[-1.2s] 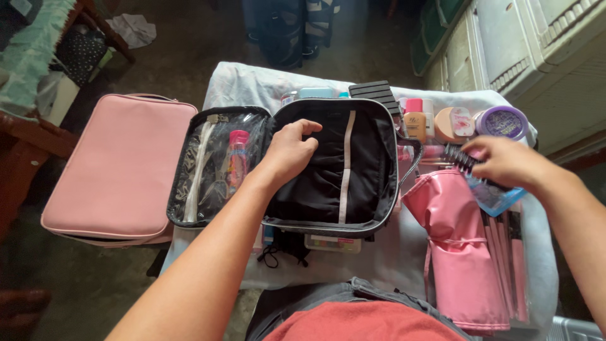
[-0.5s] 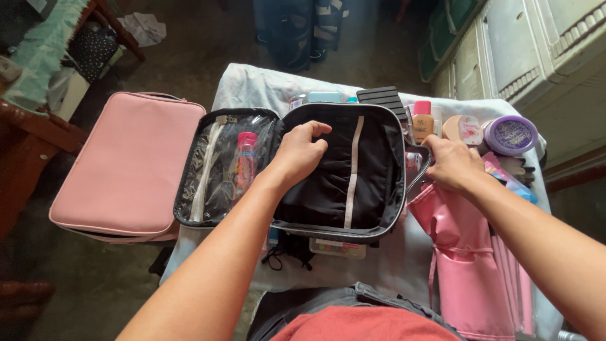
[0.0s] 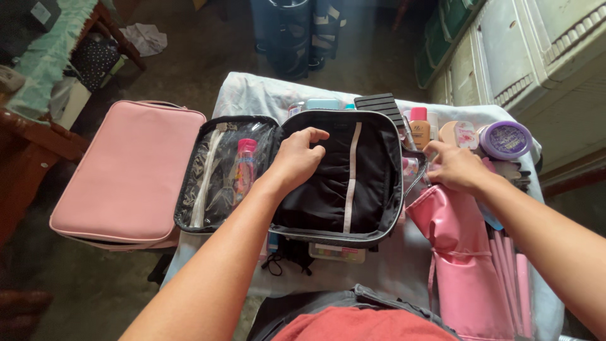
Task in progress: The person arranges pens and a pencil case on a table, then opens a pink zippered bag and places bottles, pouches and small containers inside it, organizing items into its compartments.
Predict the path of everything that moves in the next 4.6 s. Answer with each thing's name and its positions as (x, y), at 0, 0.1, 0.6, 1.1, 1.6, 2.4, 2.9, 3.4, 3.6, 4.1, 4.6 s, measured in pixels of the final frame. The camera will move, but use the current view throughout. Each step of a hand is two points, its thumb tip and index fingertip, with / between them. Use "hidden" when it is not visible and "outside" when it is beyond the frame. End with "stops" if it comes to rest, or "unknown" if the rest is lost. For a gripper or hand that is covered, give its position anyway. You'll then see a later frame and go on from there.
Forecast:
light pink printed tube: (427, 167) (432, 163) (453, 122) (347, 175) (284, 142) (217, 165) (214, 158) (218, 169) (230, 172) (238, 177) (252, 181)
black cosmetic case with clear lid pocket: (292, 175) (291, 175) (291, 174) (296, 178) (296, 178) (310, 175) (311, 174) (315, 175) (315, 175) (312, 174) (309, 175)
left hand: (319, 149)/(324, 134) (319, 147)/(324, 133) (322, 148)/(327, 134) (353, 128)/(357, 113) (280, 162)/(284, 152) (229, 166)/(205, 158) (225, 156)/(197, 151) (227, 166)/(196, 162) (238, 168)/(216, 154) (241, 172)/(221, 150) (248, 153)/(250, 168)
right hand: (427, 177)/(427, 155) (429, 175)/(430, 154) (463, 117)/(456, 116) (349, 142)/(338, 148) (294, 142)/(291, 124) (307, 193)/(297, 177) (304, 202)/(292, 180) (306, 201)/(295, 178) (305, 201)/(294, 178) stops

